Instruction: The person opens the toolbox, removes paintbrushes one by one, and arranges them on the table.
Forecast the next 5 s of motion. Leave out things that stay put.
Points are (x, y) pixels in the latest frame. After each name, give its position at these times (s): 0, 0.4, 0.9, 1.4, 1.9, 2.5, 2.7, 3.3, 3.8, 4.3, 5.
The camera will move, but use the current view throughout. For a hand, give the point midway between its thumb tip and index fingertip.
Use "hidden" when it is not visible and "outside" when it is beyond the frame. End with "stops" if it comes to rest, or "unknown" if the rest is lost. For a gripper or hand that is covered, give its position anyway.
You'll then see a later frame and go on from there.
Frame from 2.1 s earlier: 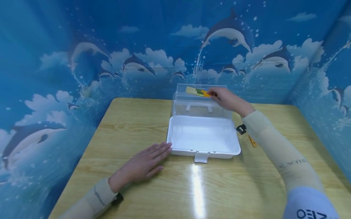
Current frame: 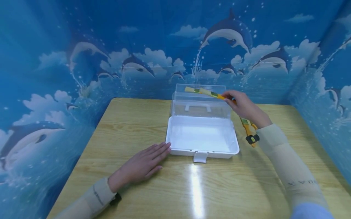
paintbrush with orange handle: (219, 97) (223, 98) (227, 99) (230, 100) (235, 103) (239, 108) (242, 109) (250, 111) (253, 112) (256, 115) (260, 116)
right hand: (223, 99) (226, 100) (230, 101) (234, 102) (239, 105) (243, 109) (245, 110) (253, 113) (257, 114) (259, 117) (263, 119)

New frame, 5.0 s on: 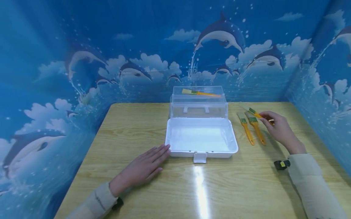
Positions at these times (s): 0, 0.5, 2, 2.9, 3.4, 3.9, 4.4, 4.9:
paintbrush with orange handle: (257, 114) (261, 116) (268, 120) (267, 125) stops
right hand: (260, 117) (264, 118) (270, 122) (269, 127) stops

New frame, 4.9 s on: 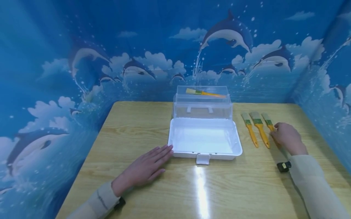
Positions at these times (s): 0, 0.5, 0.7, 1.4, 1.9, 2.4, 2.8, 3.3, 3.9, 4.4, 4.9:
right hand: (275, 130) (265, 123) (258, 119) (231, 108) (220, 99) (216, 93) (211, 91) (208, 93) stops

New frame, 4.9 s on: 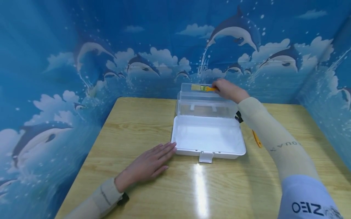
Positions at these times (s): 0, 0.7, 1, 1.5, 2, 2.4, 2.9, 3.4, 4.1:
paintbrush with orange handle: (210, 89) (210, 88) (211, 88) (212, 86) (213, 86) (216, 86) (220, 88) (224, 90) (229, 96)
right hand: (212, 90) (212, 91) (212, 90) (214, 89) (215, 88) (219, 89) (224, 90) (227, 93) (233, 99)

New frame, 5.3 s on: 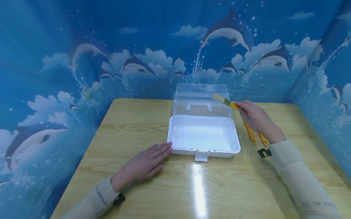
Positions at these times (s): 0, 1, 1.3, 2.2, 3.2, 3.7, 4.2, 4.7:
paintbrush with orange handle: (233, 105) (241, 109) (243, 112) (251, 116) (261, 119) (268, 120) (274, 121) (278, 124)
right hand: (236, 107) (242, 111) (245, 113) (252, 118) (263, 121) (269, 122) (274, 124) (278, 126)

